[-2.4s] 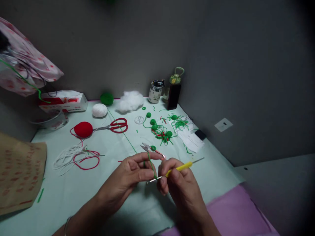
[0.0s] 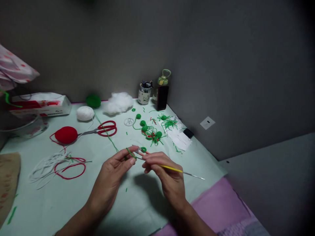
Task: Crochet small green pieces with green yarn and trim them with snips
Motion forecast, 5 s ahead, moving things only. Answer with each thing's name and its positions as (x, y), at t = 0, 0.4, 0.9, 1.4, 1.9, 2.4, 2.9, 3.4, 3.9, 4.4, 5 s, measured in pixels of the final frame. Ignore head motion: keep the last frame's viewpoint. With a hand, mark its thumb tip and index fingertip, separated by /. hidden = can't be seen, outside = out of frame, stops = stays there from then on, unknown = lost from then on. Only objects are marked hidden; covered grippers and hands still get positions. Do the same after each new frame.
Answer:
yellow-handled crochet hook: (170, 168) (169, 174) (165, 165) (146, 154) (170, 148) (155, 180) (156, 176) (166, 203) (168, 193) (152, 201) (165, 198)
small green crochet piece with working yarn: (134, 157) (133, 156) (138, 161) (124, 153) (121, 149) (138, 169) (139, 172) (139, 167) (138, 166) (136, 165) (138, 167)
left hand: (137, 156)/(137, 147) (136, 156)/(135, 151) (140, 161)/(141, 158) (129, 152)/(128, 152) (123, 147)/(121, 133) (142, 168)/(140, 144) (143, 173)/(145, 149) (141, 171)/(141, 144) (138, 161)/(142, 148) (136, 162)/(135, 145) (140, 164)/(136, 147)
right hand: (153, 164)/(146, 163) (149, 168)/(142, 167) (147, 163)/(144, 158) (148, 156)/(145, 149) (163, 151)/(159, 159) (144, 170)/(139, 172) (146, 170)/(142, 179) (149, 179)/(139, 176) (148, 178)/(138, 174) (142, 177)/(131, 171) (147, 175)/(135, 170)

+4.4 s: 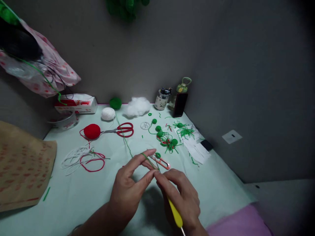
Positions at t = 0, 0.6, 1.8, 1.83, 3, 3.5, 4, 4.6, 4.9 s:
yellow-handled crochet hook: (174, 211) (190, 212) (202, 190) (202, 189) (200, 197) (197, 180) (205, 187) (194, 188) (173, 208)
small green crochet piece with working yarn: (157, 170) (160, 172) (158, 170) (157, 169) (159, 173) (158, 174) (161, 175) (163, 176) (161, 173)
left hand: (157, 167)/(156, 150) (162, 170)/(157, 152) (160, 170)/(161, 153) (160, 170)/(162, 153) (162, 173)/(163, 155) (160, 172)/(163, 157) (162, 174)/(163, 163) (165, 173)/(166, 160) (163, 172)/(162, 154)
right hand: (162, 184)/(154, 175) (169, 183)/(158, 175) (182, 181)/(174, 178) (182, 181)/(174, 178) (177, 183)/(170, 181) (185, 176)/(178, 175) (188, 180)/(181, 179) (173, 179)/(166, 177) (165, 185)/(158, 179)

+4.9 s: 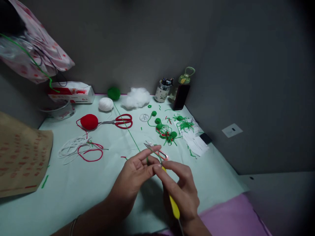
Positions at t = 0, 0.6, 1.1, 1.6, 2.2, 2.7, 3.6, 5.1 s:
yellow-handled crochet hook: (171, 198) (202, 172) (188, 186) (170, 193) (171, 189) (196, 171) (197, 174) (190, 166)
small green crochet piece with working yarn: (160, 164) (156, 166) (159, 162) (156, 161) (155, 158) (157, 158) (160, 162) (163, 164)
left hand: (163, 163)/(162, 146) (158, 161)/(163, 148) (162, 161)/(162, 146) (160, 158)/(158, 141) (159, 156)/(159, 142) (160, 158)/(160, 144) (162, 162)/(158, 141) (167, 166)/(164, 146)
right hand: (163, 175)/(157, 169) (186, 168)/(179, 165) (166, 172)/(159, 166) (163, 166)/(157, 160) (163, 167)/(154, 160) (173, 162)/(167, 158) (174, 167)/(167, 165) (174, 159)/(167, 159)

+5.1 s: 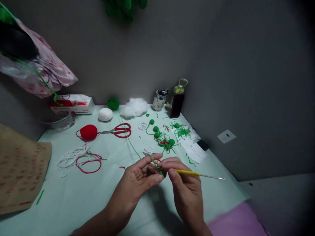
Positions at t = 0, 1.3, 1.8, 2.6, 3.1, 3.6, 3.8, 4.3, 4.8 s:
yellow-handled crochet hook: (186, 172) (182, 156) (185, 156) (196, 176) (200, 193) (203, 177) (192, 174) (200, 178) (196, 178)
small green crochet piece with working yarn: (160, 171) (162, 171) (161, 168) (159, 167) (160, 170) (158, 168) (160, 170) (157, 166) (157, 165)
left hand: (165, 172)/(162, 153) (162, 168)/(164, 154) (160, 166)/(163, 156) (159, 165)/(160, 153) (161, 171)/(160, 153) (159, 166)/(160, 153) (163, 174)/(161, 156) (159, 165)/(160, 154) (159, 165)/(160, 153)
right hand: (171, 166)/(165, 166) (178, 153)/(170, 159) (178, 155)/(171, 161) (176, 173)/(167, 170) (177, 183)/(168, 178) (185, 173)/(175, 171) (176, 171)/(169, 170) (182, 171)/(173, 169) (177, 170)/(170, 166)

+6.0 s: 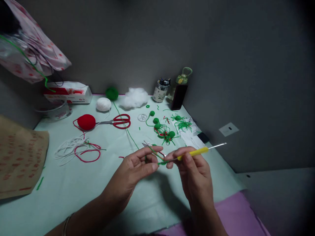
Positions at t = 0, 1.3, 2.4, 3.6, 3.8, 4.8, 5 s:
yellow-handled crochet hook: (193, 153) (180, 191) (192, 177) (200, 163) (202, 181) (196, 174) (166, 195)
small green crochet piece with working yarn: (162, 163) (156, 158) (161, 161) (161, 164) (159, 163) (161, 162) (156, 163)
left hand: (161, 162)/(163, 149) (159, 160)/(159, 144) (161, 160)/(159, 143) (160, 161)/(161, 148) (158, 161)/(158, 146) (160, 161)/(162, 149) (160, 161)/(160, 145)
right hand: (185, 153)/(175, 156) (162, 170)/(155, 162) (168, 163)/(163, 157) (183, 162)/(172, 163) (177, 173)/(168, 168) (173, 167)/(164, 163) (160, 171)/(152, 166)

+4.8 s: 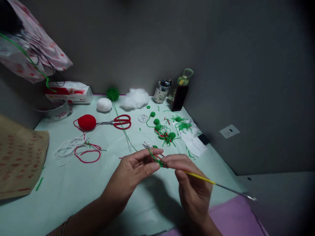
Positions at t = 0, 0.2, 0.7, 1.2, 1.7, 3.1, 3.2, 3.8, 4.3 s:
yellow-handled crochet hook: (198, 177) (168, 198) (174, 197) (190, 188) (194, 155) (204, 170) (197, 172) (176, 189) (195, 157)
left hand: (161, 164)/(163, 151) (161, 163)/(161, 147) (160, 162)/(158, 144) (161, 161)/(158, 142) (159, 162)/(160, 148) (159, 162)/(159, 145) (162, 166)/(162, 148) (160, 163)/(149, 136) (160, 162)/(157, 141)
right hand: (175, 169)/(166, 165) (161, 174)/(153, 169) (163, 173)/(156, 165) (168, 168)/(163, 162) (186, 155)/(176, 157) (187, 167)/(176, 166) (180, 165)/(170, 163) (166, 169)/(161, 161) (186, 156)/(177, 158)

